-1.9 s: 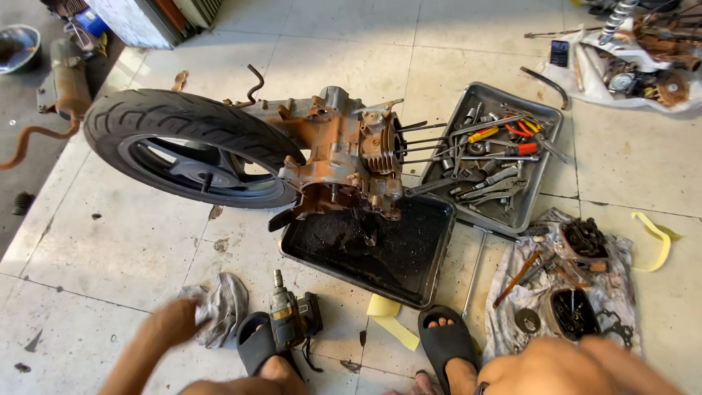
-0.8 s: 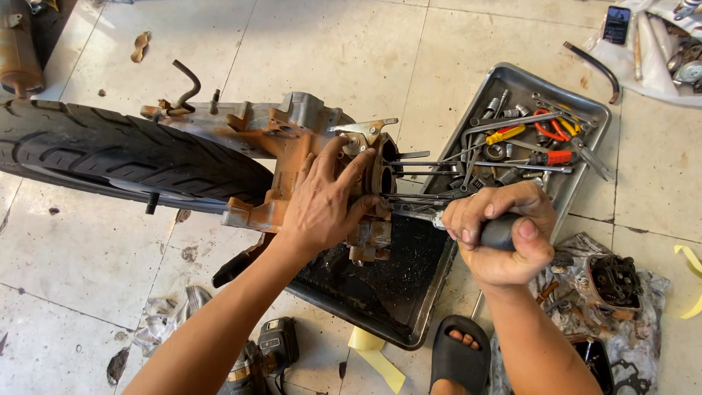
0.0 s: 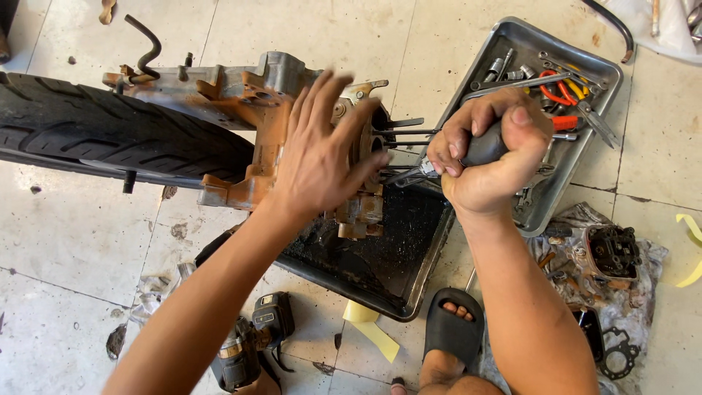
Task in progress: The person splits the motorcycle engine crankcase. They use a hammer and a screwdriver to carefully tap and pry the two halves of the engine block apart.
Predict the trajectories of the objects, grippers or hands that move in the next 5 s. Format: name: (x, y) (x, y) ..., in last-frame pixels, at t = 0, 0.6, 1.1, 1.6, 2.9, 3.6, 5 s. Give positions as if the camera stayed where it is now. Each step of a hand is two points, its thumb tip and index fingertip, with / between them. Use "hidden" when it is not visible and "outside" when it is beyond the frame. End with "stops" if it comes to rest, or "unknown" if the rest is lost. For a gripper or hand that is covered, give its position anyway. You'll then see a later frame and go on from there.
black-handled flat screwdriver: (439, 165) (439, 158) (439, 156) (444, 169) (445, 159) (538, 183) (483, 151)
left hand: (391, 153)/(378, 93) (401, 98)/(376, 107) (401, 101)/(373, 106) (401, 89)/(383, 101) (409, 92)/(385, 93) (402, 86)/(384, 93) (399, 85)/(382, 100)
right hand: (521, 112)/(482, 137) (519, 103)/(482, 126) (521, 97)/(482, 119) (536, 144)/(505, 153) (523, 118)/(485, 135) (663, 162)/(617, 165) (570, 120)/(542, 128)

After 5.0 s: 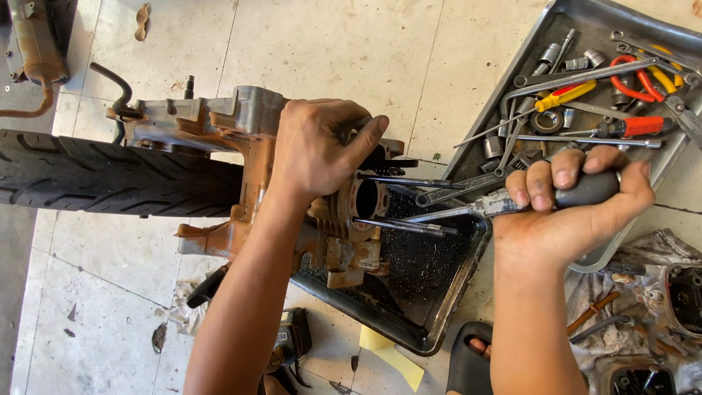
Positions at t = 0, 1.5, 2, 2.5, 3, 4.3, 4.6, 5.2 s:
black-handled flat screwdriver: (499, 203) (491, 182) (517, 171) (524, 175) (534, 172) (514, 163) (520, 172) (521, 177)
left hand: (384, 124)/(369, 138) (494, 165)/(477, 141) (502, 198)/(502, 173) (497, 199)/(503, 180) (482, 193)/(490, 185) (480, 201)/(495, 174) (486, 205)/(499, 181) (498, 204)/(516, 182)
right hand: (632, 171)/(586, 178) (606, 125)/(568, 137) (623, 129)/(575, 141) (618, 133)/(574, 144) (588, 207)/(593, 202) unknown

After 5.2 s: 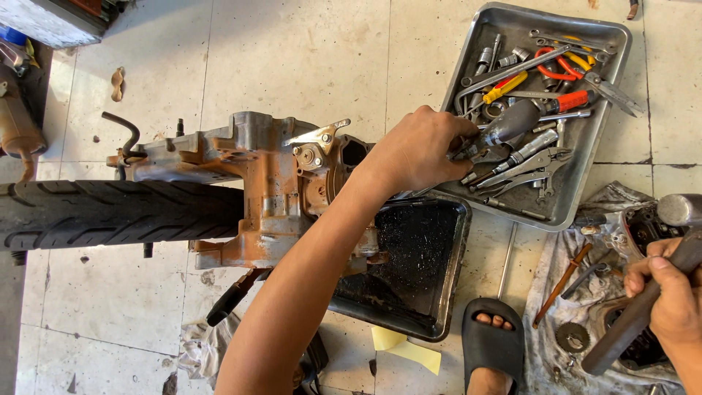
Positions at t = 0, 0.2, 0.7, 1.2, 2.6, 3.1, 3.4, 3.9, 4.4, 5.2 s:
black-handled flat screwdriver: (478, 143) (476, 143) (477, 146) (479, 144) (469, 146) (469, 144) (468, 142) (469, 146) (464, 137) (456, 139)
ball-peen hammer: (656, 287) (644, 285) (637, 278) (634, 276) (678, 126) (666, 95) (667, 104) (626, 119) (611, 127) (650, 107)
left hand: (465, 167)/(476, 149) (463, 168)/(471, 152) (466, 172)/(476, 148) (465, 173)/(477, 151) (450, 180)/(471, 143) (453, 179)/(466, 158) (452, 177)/(465, 158) (450, 181)/(461, 164) (451, 162)/(460, 146) (447, 161)/(442, 157)
right hand: (654, 266)/(652, 263) (644, 267)/(653, 262) (634, 260)/(644, 254) (632, 259)/(638, 253) (617, 87)/(647, 90) (606, 93)/(625, 82) (613, 98)/(631, 94) (587, 140)/(600, 126) (564, 137)/(582, 125) (597, 65)/(622, 53)

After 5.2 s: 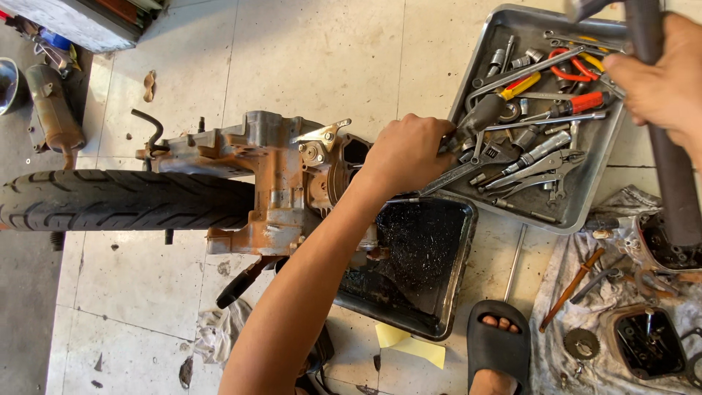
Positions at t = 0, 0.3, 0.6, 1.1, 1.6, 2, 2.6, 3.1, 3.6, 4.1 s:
ball-peen hammer: (658, 104) (661, 113) (653, 114) (640, 121) (669, 124) (615, 110) (620, 108) (618, 114) (655, 113) (662, 116)
left hand: (449, 157)/(445, 154) (452, 154)/(457, 135) (452, 156)/(455, 136) (451, 160)/(459, 151) (446, 162)/(458, 143) (442, 166)/(457, 150) (443, 169)/(452, 152) (443, 172)/(450, 159) stops
right hand: (604, 62)/(629, 50) (611, 74)/(639, 69) (607, 76)/(630, 71) (586, 89)/(603, 84) (632, 71)/(644, 82) (581, 125)/(599, 105) (586, 129)/(598, 110) (585, 122)/(590, 105) (618, 76)/(643, 70) (614, 87)/(638, 84)

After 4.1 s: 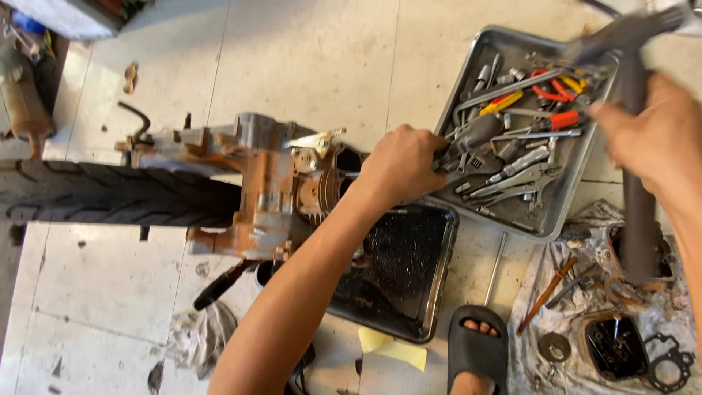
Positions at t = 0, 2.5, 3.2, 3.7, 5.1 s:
black-handled flat screwdriver: (453, 150) hidden (452, 255) (438, 262) (445, 269)
ball-peen hammer: (636, 137) (499, 216) stops
rusty motorcycle engine with rear wheel: (263, 189) (263, 189) (247, 187) stops
left hand: (435, 180)/(442, 167) (509, 138)/(520, 128) (354, 236)/(341, 147) (365, 222)/(348, 165) (345, 230)/(314, 177)

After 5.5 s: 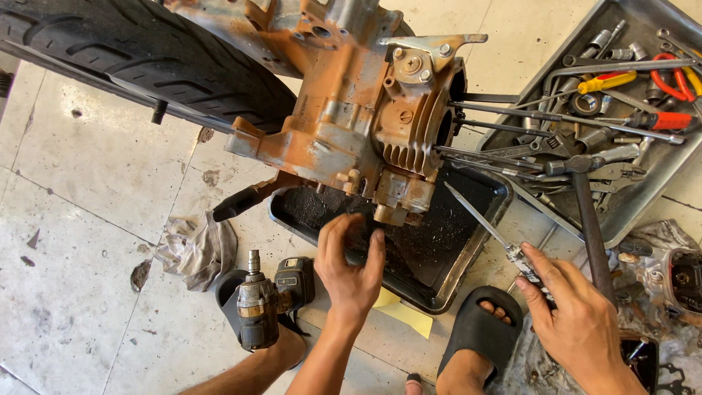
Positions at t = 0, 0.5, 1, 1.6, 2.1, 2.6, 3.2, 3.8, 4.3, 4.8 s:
black-handled flat screwdriver: (516, 256) (517, 259) (518, 243) (515, 228) (523, 225) (522, 225) (553, 192) (550, 206) (537, 215) (529, 222)
rusty motorcycle engine with rear wheel: (324, 93) (325, 101) (327, 93) (327, 87) (327, 87) (335, 83) stops
left hand: (378, 237)/(361, 224) (388, 223)/(374, 219) (385, 220)/(376, 225) (382, 211)/(377, 201) (471, 141)/(468, 35) (475, 148)/(479, 34) (472, 131)/(478, 33) stops
right hand: (522, 290)/(527, 248) (524, 290)/(529, 253) (526, 273)/(531, 236) (530, 259)/(528, 225) (545, 247)/(531, 222) (531, 258)/(532, 220) (565, 218)/(568, 176) (562, 227)/(562, 197) (575, 223)/(540, 221) (601, 235)/(534, 221)

